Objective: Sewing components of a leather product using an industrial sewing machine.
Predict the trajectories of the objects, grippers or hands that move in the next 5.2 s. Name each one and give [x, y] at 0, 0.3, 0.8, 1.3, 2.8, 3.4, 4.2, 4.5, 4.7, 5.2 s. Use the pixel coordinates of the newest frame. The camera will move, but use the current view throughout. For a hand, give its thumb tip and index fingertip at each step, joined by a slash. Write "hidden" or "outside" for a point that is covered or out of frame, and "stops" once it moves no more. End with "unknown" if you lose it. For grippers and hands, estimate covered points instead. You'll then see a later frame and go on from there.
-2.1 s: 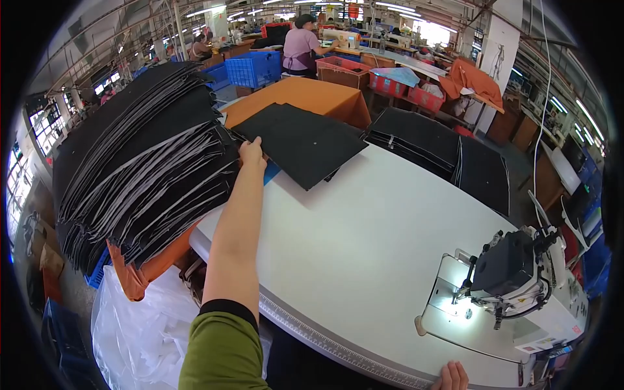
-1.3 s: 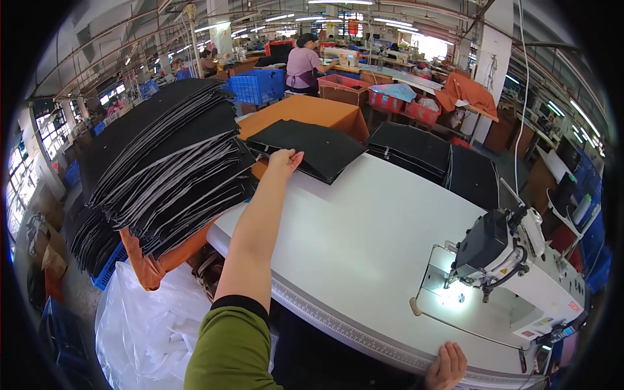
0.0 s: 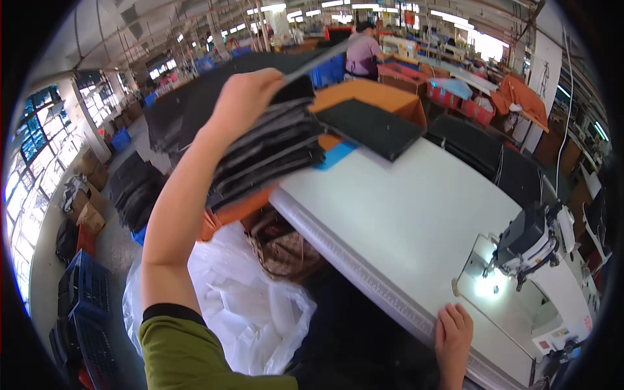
black leather panel: [229, 90] [360, 210] [377, 236] [378, 237] [382, 239] [388, 239] [394, 233] stops
white padding sheet with a hole: hidden hidden hidden [224, 285] [366, 302] [335, 328] [345, 273] [340, 272] [341, 267] hidden
left hand: [275, 84]/[274, 85] [373, 243]/[371, 242] [262, 299]/[262, 285] [227, 300]/[226, 296] [331, 259]/[336, 236] [334, 265]/[349, 250] [344, 259]/[358, 245] [341, 256]/[355, 242] [342, 255]/[357, 241] [351, 229]/[361, 228]
right hand: [439, 323]/[442, 309] [410, 294]/[406, 277] [406, 283]/[403, 267] [405, 282]/[404, 265] [378, 325]/[381, 309] [359, 349]/[353, 332] [366, 261]/[366, 255] [366, 279]/[363, 263] [362, 270]/[360, 257] [359, 246]/[362, 232]

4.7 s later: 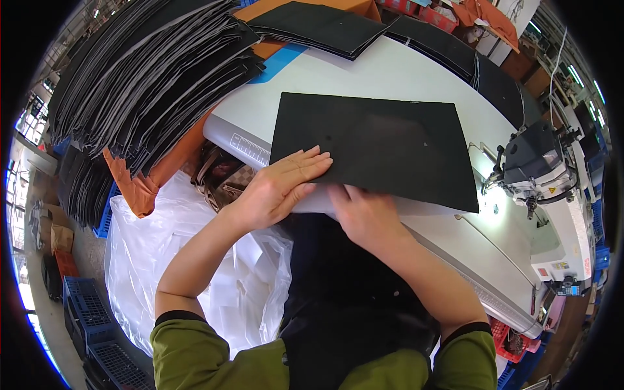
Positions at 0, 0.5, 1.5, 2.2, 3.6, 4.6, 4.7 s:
black leather panel: [374, 146] [375, 146] [374, 142] [431, 259] [464, 251] stops
left hand: [312, 187]/[328, 164] [318, 149]/[330, 146] [331, 110]/[337, 100] [428, 234]/[444, 213] [468, 217]/[471, 201] stops
right hand: [341, 199]/[335, 183] [330, 169]/[331, 150] [340, 146]/[346, 127] [466, 239]/[473, 221] [487, 209]/[480, 199] [506, 204]/[503, 200] [506, 204]/[503, 199]

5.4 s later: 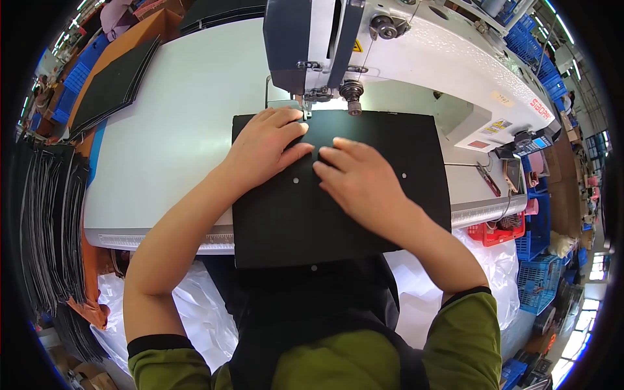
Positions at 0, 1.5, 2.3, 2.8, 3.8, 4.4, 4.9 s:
black leather panel: [339, 189] [338, 146] [334, 117] [332, 98] [325, 87] [279, 193] [279, 196]
left hand: [307, 147]/[302, 132] [280, 205]/[296, 190] [273, 156]/[295, 146] [277, 127]/[294, 119] [292, 88]/[295, 81] [226, 231]/[223, 220] [309, 178]/[305, 143]
right hand: [328, 180]/[322, 164] [332, 203]/[313, 189] [338, 164]/[326, 156] [336, 137]/[323, 130] [348, 119]/[343, 116] [351, 125]/[356, 119] [336, 132]/[322, 125]

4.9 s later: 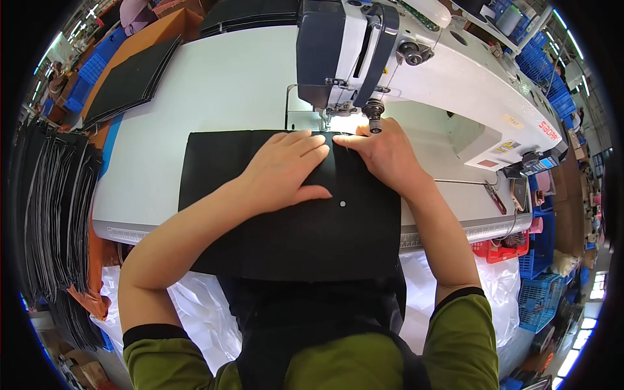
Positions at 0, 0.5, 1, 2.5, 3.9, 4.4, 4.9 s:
black leather panel: [293, 205] [293, 198] [294, 194] [303, 184] [290, 188] [288, 194] [282, 194]
long white padding sheet: hidden hidden hidden hidden [344, 327] [310, 299] [296, 271]
left hand: [323, 189]/[321, 155] [327, 181]/[321, 142] [329, 176]/[322, 140] [278, 228]/[302, 200] [300, 237]/[303, 234] [300, 252]/[307, 247] [275, 249]/[285, 235]
right hand: [351, 145]/[338, 138] [355, 137]/[339, 129] [374, 120]/[373, 114] [412, 289]/[432, 277] [370, 367]/[374, 373] [327, 311]/[319, 310] [325, 260]/[312, 243]

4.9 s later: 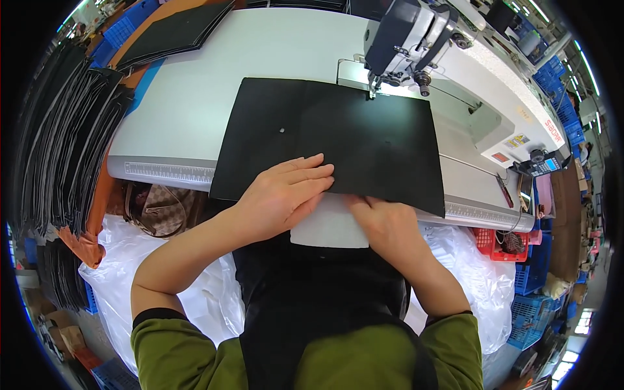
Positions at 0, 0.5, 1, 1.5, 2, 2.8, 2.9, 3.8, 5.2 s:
black leather panel: [331, 141] [326, 137] [327, 142] [326, 143] [309, 151] [340, 148] [344, 146] [346, 149] [347, 143]
white padding sheet with a hole: hidden hidden hidden [184, 251] [219, 243] [428, 275] [394, 293] [383, 257] hidden
left hand: [313, 194]/[328, 181] [317, 191]/[330, 177] [228, 215]/[236, 215] [202, 261]/[197, 261] [184, 241]/[193, 232] [352, 212]/[373, 193] [347, 203]/[364, 188] [351, 204]/[361, 203] [354, 202]/[362, 205]
right hand: [358, 214]/[349, 195] [363, 158]/[368, 135] [380, 194]/[385, 182] [381, 193]/[383, 182] [319, 246]/[309, 236] [425, 302]/[427, 287] [409, 311]/[413, 297] [396, 258]/[400, 241] [394, 214]/[393, 211]

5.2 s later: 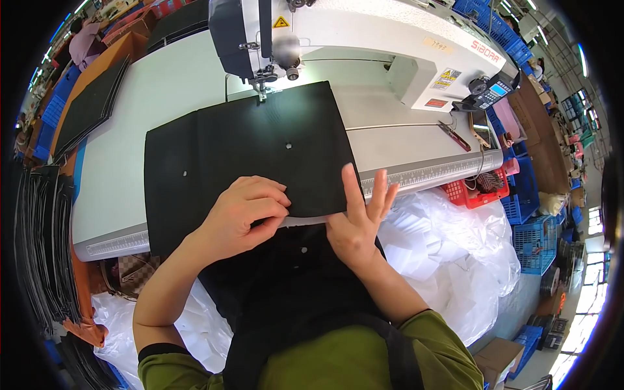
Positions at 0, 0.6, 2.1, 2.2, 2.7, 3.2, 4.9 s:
black leather panel: [249, 161] [244, 165] [244, 166] [244, 169] [240, 162] [237, 144] [228, 88]
left hand: [274, 218]/[280, 219] [271, 214]/[277, 210] [271, 164]/[271, 135] [270, 167]/[271, 137] [263, 203]/[265, 180] [259, 185]/[262, 160] [251, 107]/[250, 99]
right hand: [328, 211]/[325, 209] [329, 204]/[340, 219] [302, 211]/[281, 202] [302, 211]/[281, 202] [303, 209]/[282, 203] [299, 192]/[276, 183] [286, 147]/[270, 138]

